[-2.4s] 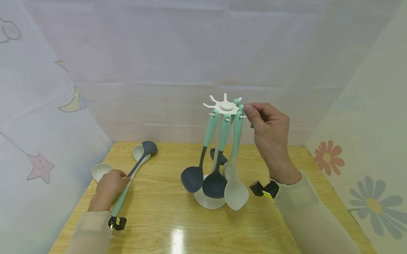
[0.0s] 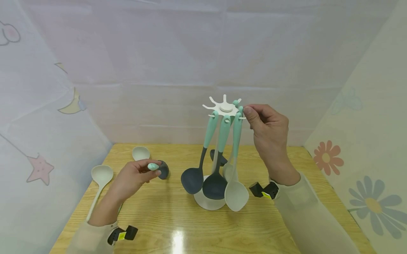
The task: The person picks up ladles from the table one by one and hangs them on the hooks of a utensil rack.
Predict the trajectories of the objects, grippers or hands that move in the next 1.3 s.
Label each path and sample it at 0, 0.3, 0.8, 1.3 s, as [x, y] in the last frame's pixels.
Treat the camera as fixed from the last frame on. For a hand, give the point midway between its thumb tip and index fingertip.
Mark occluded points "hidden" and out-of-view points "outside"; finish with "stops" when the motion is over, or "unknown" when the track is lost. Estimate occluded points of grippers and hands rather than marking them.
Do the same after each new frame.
dark ladle with mint handle: [158, 169] [160, 170] [166, 162] hidden
left hand: [165, 168] [167, 168] [172, 151] unknown

